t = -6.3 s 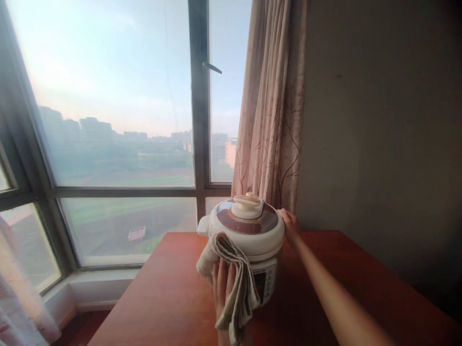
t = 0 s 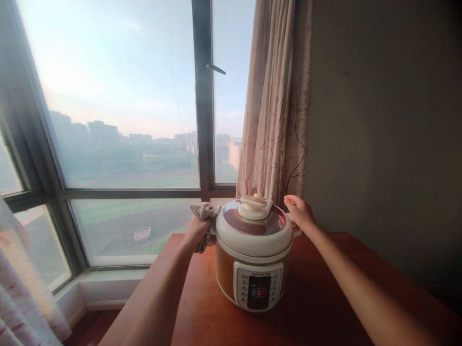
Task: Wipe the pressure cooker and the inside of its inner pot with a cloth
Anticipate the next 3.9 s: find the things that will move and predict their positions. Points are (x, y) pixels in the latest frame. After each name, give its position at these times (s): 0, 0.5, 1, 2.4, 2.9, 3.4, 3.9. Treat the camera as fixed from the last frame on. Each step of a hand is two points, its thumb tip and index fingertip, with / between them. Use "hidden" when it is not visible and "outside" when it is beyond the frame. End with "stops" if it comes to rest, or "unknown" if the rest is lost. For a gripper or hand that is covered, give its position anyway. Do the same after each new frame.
pale patterned cloth: (205, 219) (205, 219) (205, 219) (205, 218) (205, 218) (208, 214) (211, 210)
white and brown cooker lid: (253, 224) (253, 225) (253, 225) (373, 277) (364, 288) (355, 299) (356, 301)
right hand: (283, 198)/(280, 199) (241, 201)/(244, 200) (243, 205)/(244, 202) (358, 238)/(362, 234) unknown

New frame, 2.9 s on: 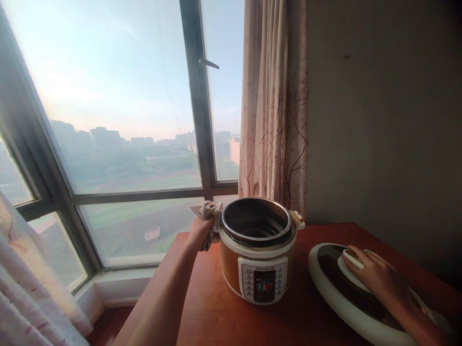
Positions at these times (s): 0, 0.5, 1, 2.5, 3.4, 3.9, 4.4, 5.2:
pale patterned cloth: (208, 216) (210, 212) (213, 208) (231, 192) (226, 177) (195, 191) (206, 278) (216, 270)
gold and white pressure cooker body: (257, 264) (257, 264) (257, 264) (252, 235) (255, 225) stops
white and brown cooker lid: (371, 277) (362, 289) (364, 293) stops
inner pot with dark interior: (256, 221) (256, 221) (256, 221) (251, 203) (249, 194) (245, 216) (255, 304) (257, 298)

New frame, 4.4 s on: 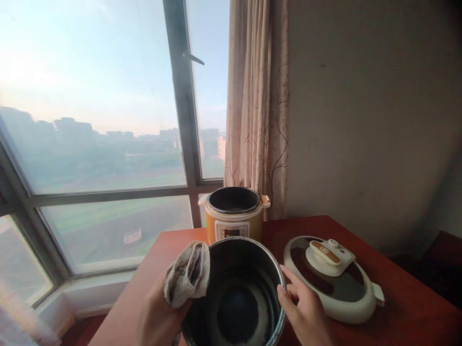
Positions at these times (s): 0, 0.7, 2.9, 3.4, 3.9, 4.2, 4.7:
pale patterned cloth: (188, 274) (198, 266) hidden hidden (239, 320) (243, 319) (250, 322)
inner pot with dark interior: (235, 294) (238, 289) (232, 280) (231, 282) (231, 282) (233, 282) (235, 290)
right hand: (277, 283)/(275, 267) (275, 275)/(274, 262) (271, 272)/(266, 264) (268, 271)/(267, 252) (227, 321)/(229, 325) (228, 321)/(228, 327) (248, 322)/(247, 337)

